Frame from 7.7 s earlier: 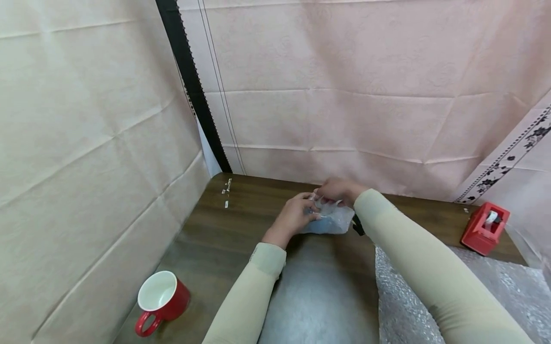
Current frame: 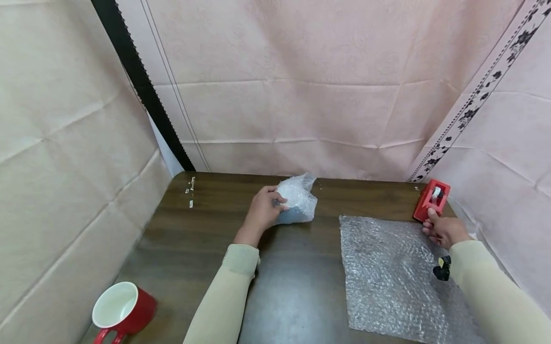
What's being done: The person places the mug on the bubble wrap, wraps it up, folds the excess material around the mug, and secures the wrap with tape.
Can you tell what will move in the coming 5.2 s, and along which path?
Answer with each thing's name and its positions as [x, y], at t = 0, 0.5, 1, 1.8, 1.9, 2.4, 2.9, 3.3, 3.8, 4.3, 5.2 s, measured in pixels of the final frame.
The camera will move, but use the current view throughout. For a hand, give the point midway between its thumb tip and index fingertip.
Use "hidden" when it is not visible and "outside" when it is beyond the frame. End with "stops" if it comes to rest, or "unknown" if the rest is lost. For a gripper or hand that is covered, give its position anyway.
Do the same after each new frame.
bubble-wrapped blue mug: [295, 201] [295, 200] [296, 200] [295, 205] [294, 205] [292, 206] stops
left hand: [286, 205] [287, 206] [287, 205] [292, 209] [290, 209] [287, 206] [281, 195] stops

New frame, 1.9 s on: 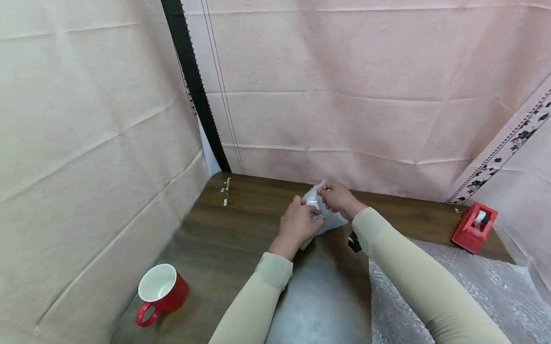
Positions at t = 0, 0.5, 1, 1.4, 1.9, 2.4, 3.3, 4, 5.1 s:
left hand: [319, 216] [316, 213] [311, 201] [315, 201] [314, 199] [314, 199] [314, 202] [314, 204] [317, 199]
right hand: [316, 195] [314, 189] [318, 195] [316, 195] [318, 196] [314, 195] [327, 209] [326, 215] [347, 222]

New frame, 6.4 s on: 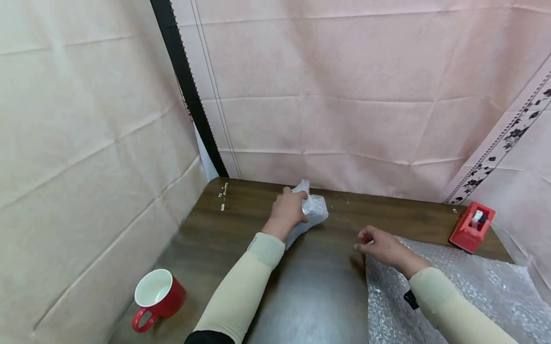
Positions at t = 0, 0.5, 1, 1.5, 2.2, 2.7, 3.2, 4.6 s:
bubble-wrapped blue mug: [311, 209] [293, 206] [270, 202] [253, 198] [237, 193] [230, 192] [230, 192] [223, 193]
bubble wrap sheet: [448, 300] [448, 300] [448, 300] [448, 300] [448, 300] [448, 300] [445, 296] [407, 283]
left hand: [305, 207] [288, 203] [265, 199] [247, 194] [229, 190] [224, 188] [224, 188] [277, 194]
right hand: [356, 242] [359, 249] [367, 255] [374, 257] [391, 262] [418, 272] [442, 295] [396, 273]

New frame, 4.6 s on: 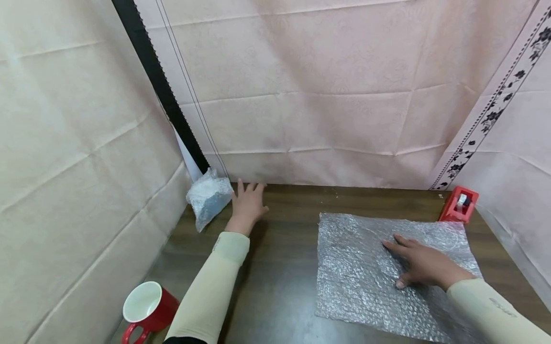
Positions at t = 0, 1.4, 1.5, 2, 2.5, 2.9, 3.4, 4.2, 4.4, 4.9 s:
bubble wrap sheet: [398, 273] [345, 250] [342, 249] [339, 246] [332, 240] [330, 231] [328, 225] stops
left hand: [265, 195] [305, 253] [302, 251] [298, 249] [295, 243] [293, 234] [291, 227] [286, 229] [267, 228] [171, 256]
right hand: [387, 263] [335, 242] [333, 242] [351, 244] [362, 242] [358, 233] [356, 227] stops

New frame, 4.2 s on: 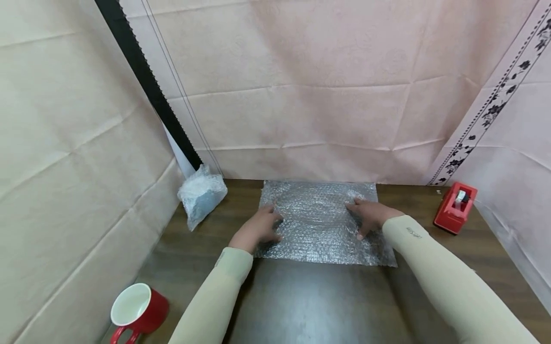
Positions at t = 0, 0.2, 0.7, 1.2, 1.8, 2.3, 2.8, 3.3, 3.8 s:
red mug with white interior: [139, 310] [139, 310] [139, 310] [147, 308] [148, 306] [194, 258] [263, 233] [301, 217] [318, 209]
left hand: [279, 228] [260, 227] [160, 259] [151, 296] [150, 299] [196, 253] [267, 230] [303, 213] [321, 202]

